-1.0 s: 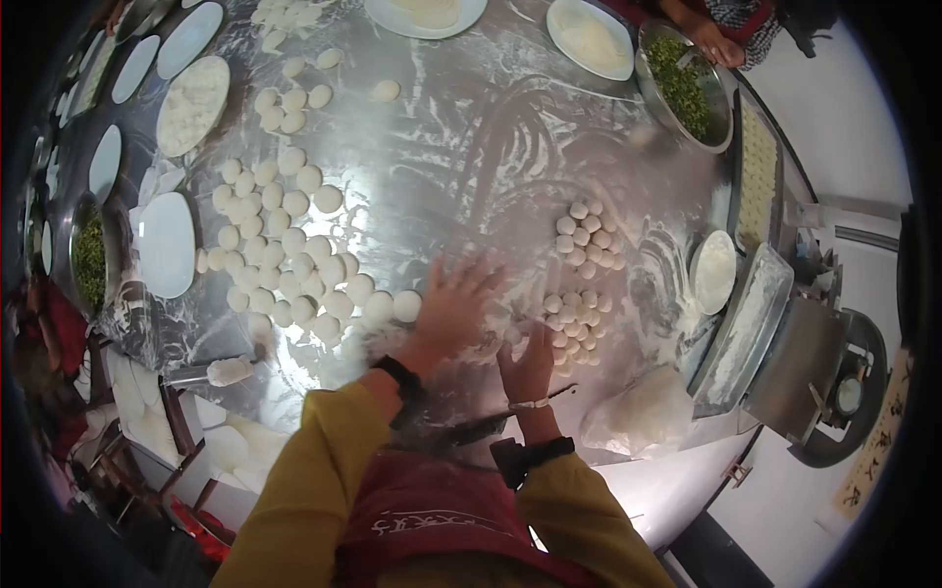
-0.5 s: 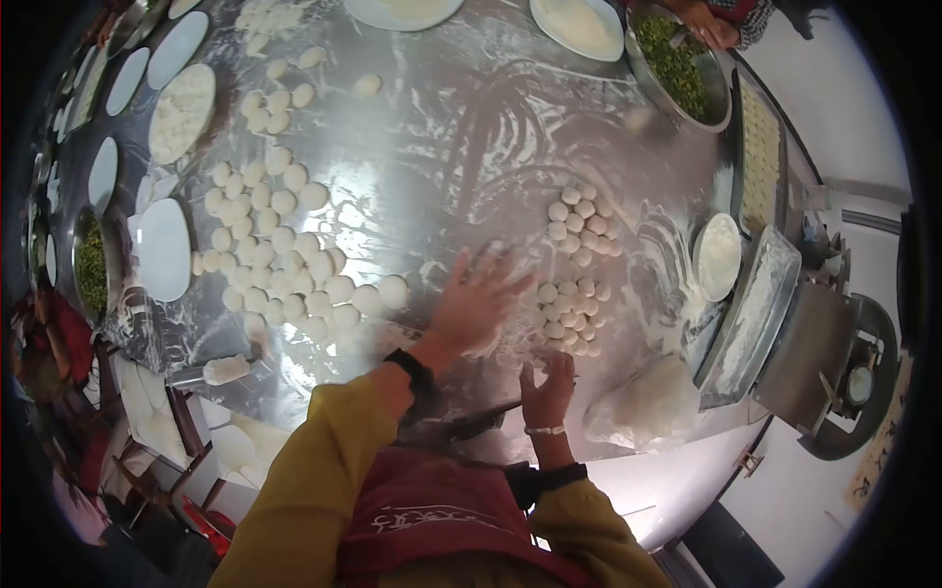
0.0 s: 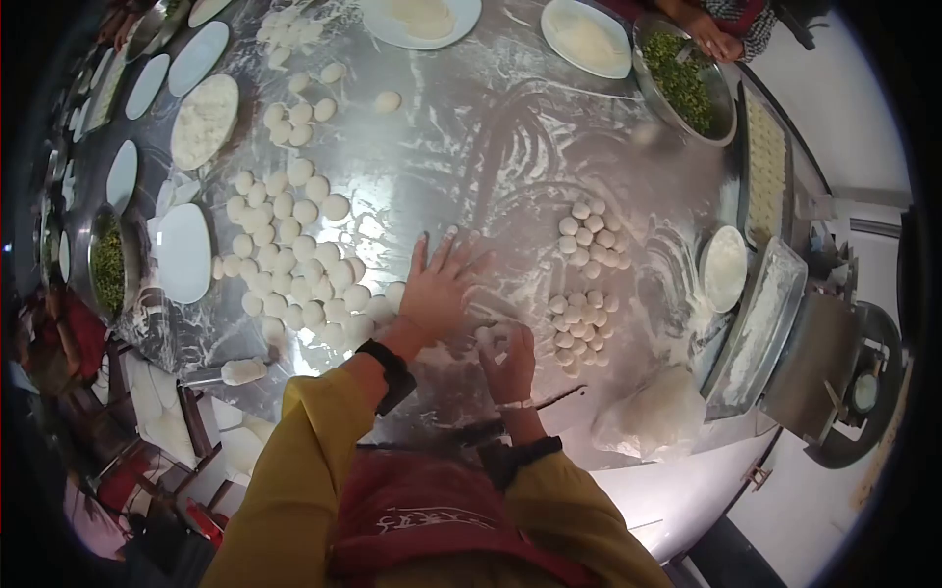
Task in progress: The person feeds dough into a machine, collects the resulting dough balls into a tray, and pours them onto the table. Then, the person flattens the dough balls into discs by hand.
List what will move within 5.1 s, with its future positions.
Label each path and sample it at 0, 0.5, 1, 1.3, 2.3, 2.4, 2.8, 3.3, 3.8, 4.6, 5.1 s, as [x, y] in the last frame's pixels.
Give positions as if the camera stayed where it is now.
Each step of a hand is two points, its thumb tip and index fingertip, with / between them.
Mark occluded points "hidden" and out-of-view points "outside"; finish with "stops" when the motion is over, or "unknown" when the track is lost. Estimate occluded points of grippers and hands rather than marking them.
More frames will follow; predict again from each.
bunch of small dough balls: [592, 238] [592, 238] [592, 238] [592, 238] [473, 297] [465, 322] [474, 353] hidden hidden hidden hidden
bunch of flattened dough discs: [333, 291] [333, 291] [333, 291] [329, 283] [374, 156] stops
white dough piece: [490, 340] [465, 331] [442, 323] [422, 302] [444, 187] stops
white dough piece: hidden hidden hidden hidden hidden hidden hidden [380, 323] [350, 317] [302, 306] [302, 306]
white dough piece: hidden hidden hidden hidden [440, 266] [440, 266] [440, 266] [440, 266] [440, 266] [440, 266] [413, 293]
left hand: [479, 287]/[493, 254] [542, 324]/[555, 284] [392, 325]/[384, 282] [373, 335]/[360, 291] [463, 290]/[476, 254] [457, 316]/[474, 282] [449, 359]/[461, 331] [387, 315]/[382, 296] [430, 280]/[427, 237] [439, 281]/[424, 235] [380, 272]/[370, 230]
right hand: [484, 342]/[498, 326] [534, 364]/[538, 355] [464, 354]/[484, 333] [410, 328]/[436, 289] [478, 310]/[483, 275] [464, 339]/[467, 309] [505, 348]/[526, 321] [454, 333]/[456, 310] [451, 330]/[459, 307] [466, 279]/[477, 253] [415, 300]/[419, 282]

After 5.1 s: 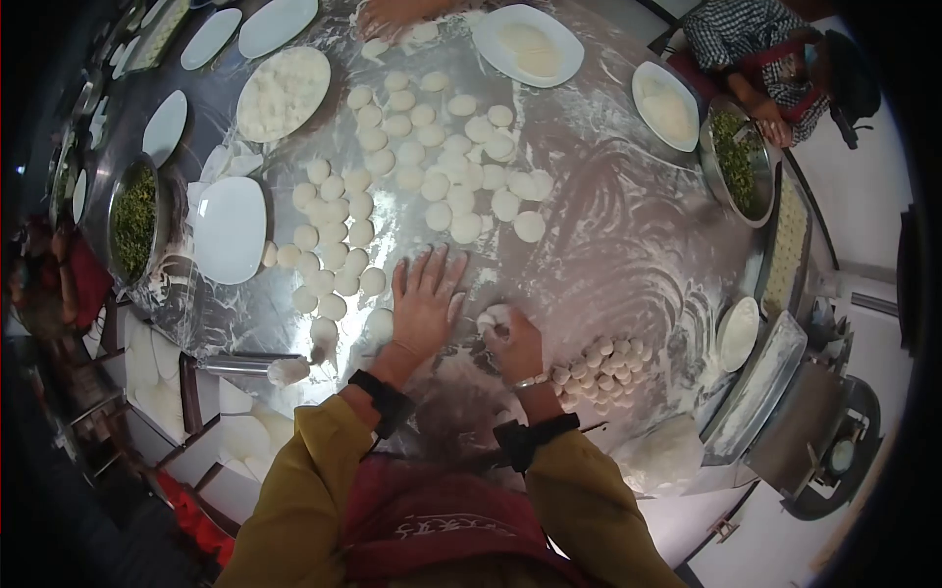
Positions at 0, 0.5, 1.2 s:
white dough piece: [487, 322] [471, 326] [447, 331]
left hand: [461, 296]/[461, 255] [538, 314]/[556, 281] [535, 331]/[553, 298]
right hand: [489, 328]/[494, 312] [525, 399]/[529, 382] [525, 394]/[546, 380]

